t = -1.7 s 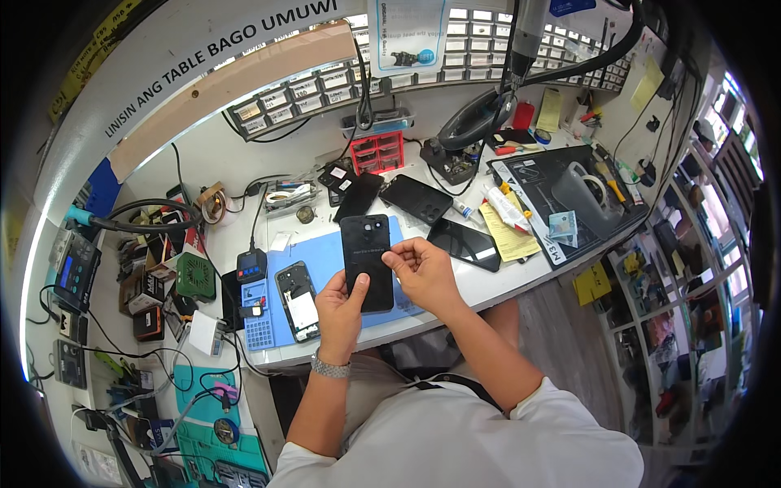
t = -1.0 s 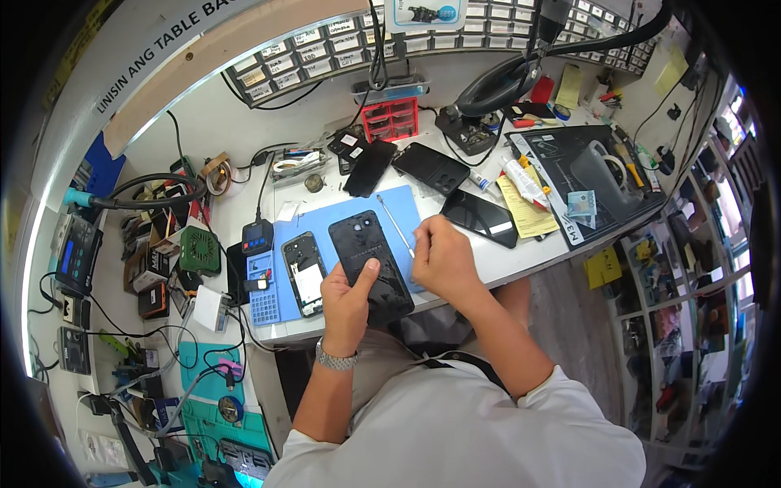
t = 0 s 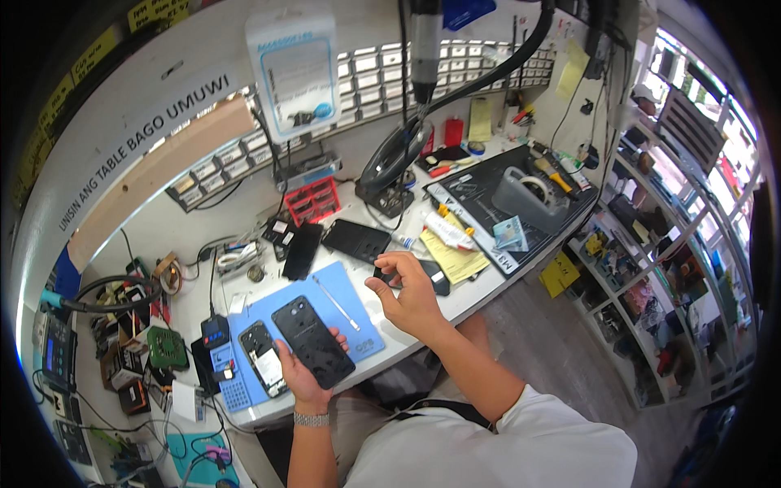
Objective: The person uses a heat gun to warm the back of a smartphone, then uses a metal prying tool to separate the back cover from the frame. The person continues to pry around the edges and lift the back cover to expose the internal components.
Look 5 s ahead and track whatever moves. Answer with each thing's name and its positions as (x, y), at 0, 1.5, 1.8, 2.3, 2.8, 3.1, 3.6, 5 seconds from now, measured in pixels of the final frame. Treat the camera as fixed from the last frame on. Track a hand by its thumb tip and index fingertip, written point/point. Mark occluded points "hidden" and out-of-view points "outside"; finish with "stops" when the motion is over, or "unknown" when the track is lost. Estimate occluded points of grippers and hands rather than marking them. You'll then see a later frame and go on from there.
black phone back cover: (312, 342) (317, 348) (328, 350) (368, 352) (292, 341) (272, 340) (272, 341) (288, 341)
silver and black corded rotary tool: (425, 37) (426, 210) (397, 334) (402, 327) (411, 326) (383, 373) (387, 373) (565, 37)
left hand: (274, 340)/(320, 325) (283, 343)/(330, 333) (326, 357)/(348, 341) (402, 375)/(384, 350) (303, 342)/(305, 328) (290, 343)/(280, 330) (294, 344)/(278, 332) (315, 344)/(287, 333)
right hand: (367, 283)/(378, 263) (446, 193)/(419, 152) (425, 315)/(389, 311) (394, 345)/(406, 313) (405, 348)/(407, 313) (392, 386)/(382, 355) (398, 387)/(386, 356) (561, 36)/(574, 28)

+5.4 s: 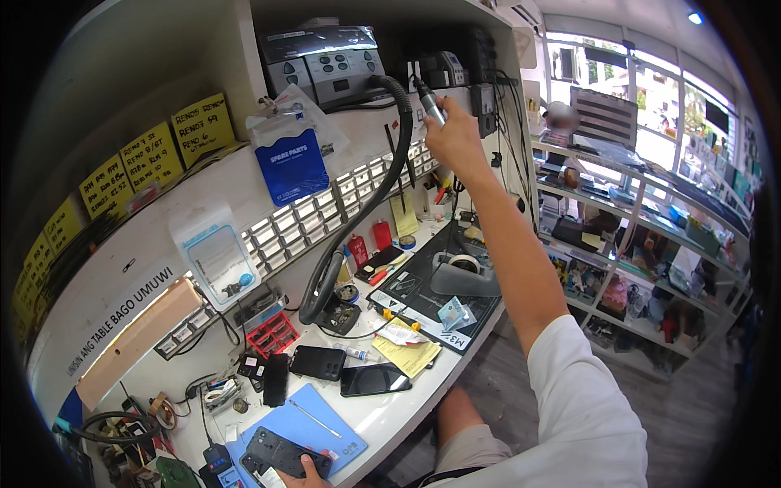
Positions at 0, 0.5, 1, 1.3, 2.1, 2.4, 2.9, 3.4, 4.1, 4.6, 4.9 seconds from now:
black phone back cover: (284, 457) (284, 454) (286, 459) (285, 456) (284, 457) (284, 457) (283, 459) (279, 451) (312, 460) (325, 456) (344, 454)
silver and black corded rotary tool: (434, 113) (444, 167) (431, 112) (436, 121) (436, 128) (436, 128) (471, 291) (398, 462) (394, 458) (378, 437) (369, 419)
left hand: (307, 454)/(283, 450) (306, 454)/(285, 449) (307, 456)/(283, 451) (307, 454)/(286, 449) (305, 455)/(283, 450) (305, 455)/(283, 451) (298, 459)/(275, 452) (298, 455)/(282, 447) (328, 471)/(313, 454) (345, 465)/(333, 451) (367, 465)/(362, 455)
right hand: (431, 121)/(439, 104) (439, 166)/(450, 149) (426, 117)/(432, 112) (434, 121)/(435, 122) (431, 128)/(438, 123) (432, 130)/(438, 126) (464, 284)/(471, 262) (404, 470)/(390, 454) (402, 466)/(388, 450) (392, 450)/(369, 427) (379, 438)/(367, 406)

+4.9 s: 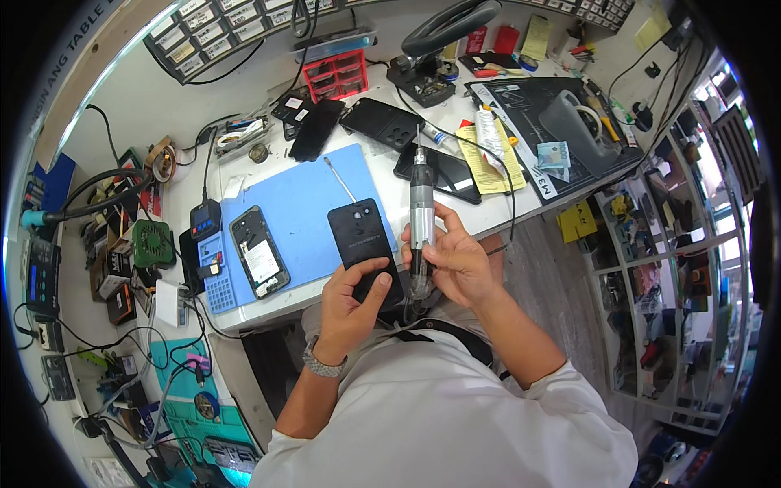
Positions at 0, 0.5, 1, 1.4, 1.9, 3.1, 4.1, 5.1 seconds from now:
black phone back cover: (366, 253) (374, 256) (379, 256) (366, 249) (356, 259) (356, 253) (386, 269) (306, 230)
silver and black corded rotary tool: (421, 217) (413, 216) (419, 218) (436, 223) (431, 220) (425, 216) (413, 217) (414, 305)
left hand: (389, 278)/(386, 262) (386, 280)/(389, 278) (369, 272)/(389, 279) (405, 286)/(390, 271) (414, 291)/(383, 268) (394, 282)/(379, 257) (367, 272)/(395, 272) (316, 249)/(300, 226)
right hand: (425, 249)/(423, 201) (418, 244)/(424, 189) (411, 251)/(422, 197) (422, 238)/(423, 192) (443, 221)/(424, 189) (413, 231)/(428, 191) (409, 236)/(425, 199) (425, 323)/(408, 280)

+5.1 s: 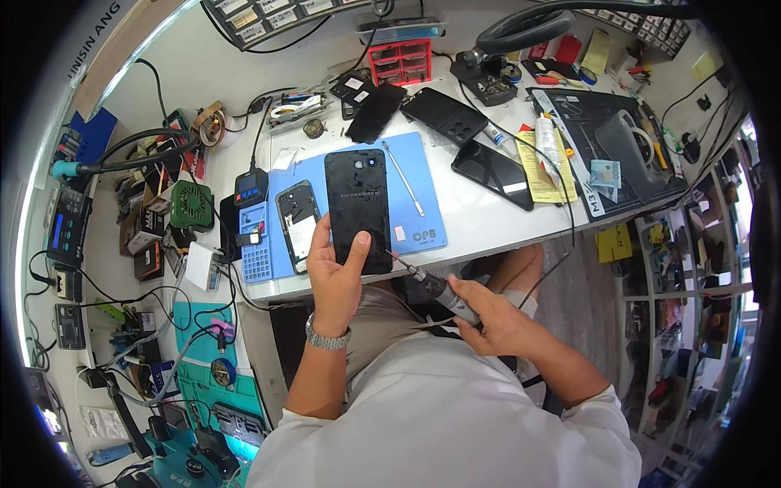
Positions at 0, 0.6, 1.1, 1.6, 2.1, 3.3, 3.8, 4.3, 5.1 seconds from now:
black phone back cover: (359, 211) (333, 218) (332, 224) (330, 220) (333, 220) (334, 220) (382, 224) (428, 282) (323, 232)
silver and black corded rotary tool: (454, 303) (452, 303) (453, 303) (460, 299) (447, 307) (447, 308) (465, 292) (491, 249) (448, 292)
left hand: (367, 233)/(352, 207) (350, 231)/(337, 217) (346, 235)/(330, 214) (344, 234)/(330, 214) (348, 235)/(334, 213) (347, 234)/(334, 212) (380, 243)/(370, 220) (411, 295)/(406, 248) (347, 227)/(344, 201)
right hand: (462, 322)/(453, 276) (457, 321)/(448, 277) (455, 321)/(446, 276) (459, 316)/(452, 271) (453, 327)/(439, 280) (453, 327)/(441, 282) (463, 308)/(455, 262) (470, 272)/(483, 232) (438, 312)/(443, 267)

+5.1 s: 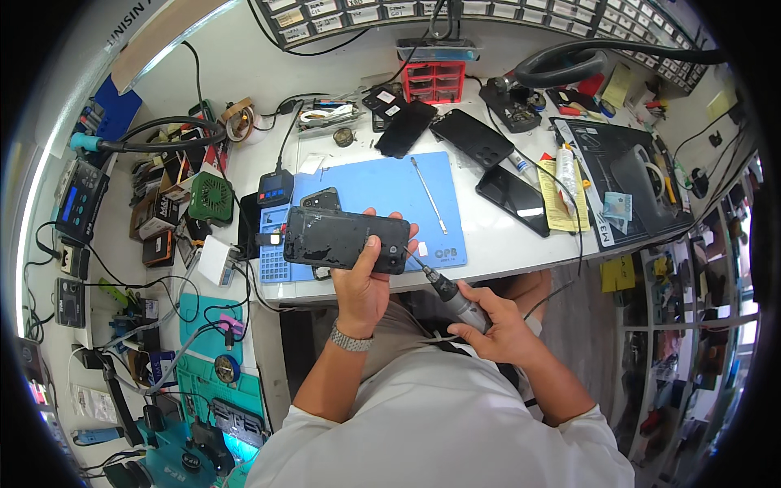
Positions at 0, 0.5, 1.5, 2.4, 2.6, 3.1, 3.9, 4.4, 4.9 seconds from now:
black phone back cover: (347, 240) (352, 239) (354, 234) (357, 234) (349, 221) (398, 208) (393, 213) stops
silver and black corded rotary tool: (464, 309) (472, 313) (476, 315) (458, 332) (475, 321) (586, 202) (604, 183) (598, 149) (600, 149)
opened smartphone with white battery label: (322, 205) (322, 205) (322, 205) (322, 205) (322, 205) (322, 205) (326, 222) stops
left hand: (375, 238)/(372, 212) (391, 240)/(382, 220) (391, 244)/(381, 221) (395, 243)/(384, 219) (389, 234)/(375, 215) (400, 220)/(376, 210) (338, 222)/(314, 217) (284, 231)/(313, 209) (287, 227)/(328, 208)
right hand: (453, 328)/(461, 285) (459, 336)/(462, 288) (463, 335)/(465, 292) (454, 350)/(450, 307) (464, 345)/(465, 296) (579, 212)/(593, 189) (596, 178)/(606, 170) (592, 151)/(599, 135) (585, 148)/(586, 147)

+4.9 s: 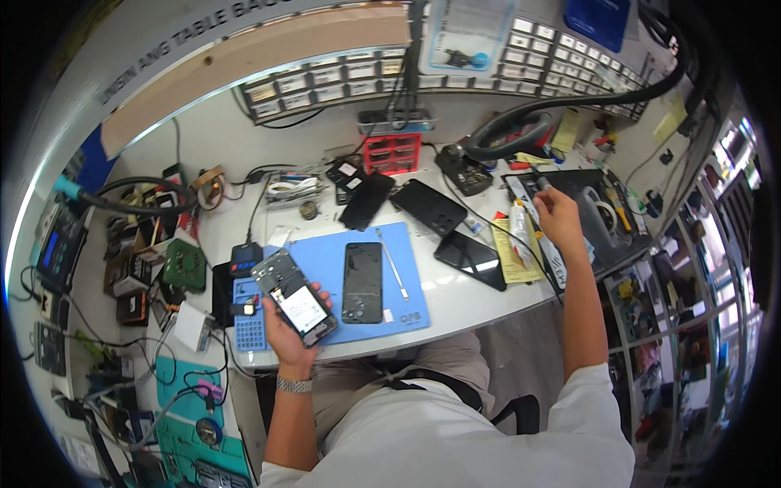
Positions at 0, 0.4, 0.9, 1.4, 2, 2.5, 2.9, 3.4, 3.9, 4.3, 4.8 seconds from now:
opened smartphone with white battery label: (294, 298) (260, 314) (230, 315) (229, 301) (273, 215) (282, 210) (284, 211) (286, 213) (305, 222) (303, 225) (296, 231)
small silver precision screwdriver: hidden hidden (287, 185) (341, 180) (380, 230) (359, 229) (354, 239) (358, 232) (363, 229) (361, 243) (361, 243)
left hand: (261, 298)/(298, 279) (264, 297)/(302, 275) (264, 297)/(304, 275) (261, 295)/(298, 272) (253, 224)/(290, 204) (262, 227)/(300, 206) (266, 228)/(305, 209) (267, 230)/(304, 210) (262, 228)/(297, 212) (259, 229)/(292, 212) (257, 230)/(288, 211)
right hand: (535, 201)/(537, 199) (391, 226)/(393, 220) (291, 195)/(290, 187) (335, 199)/(338, 183) (377, 243)/(369, 213) (345, 240)/(356, 200) (335, 247)/(343, 213) (337, 242)/(348, 201) (358, 225)/(371, 197) (518, 216)/(509, 217) (561, 194)/(552, 199)

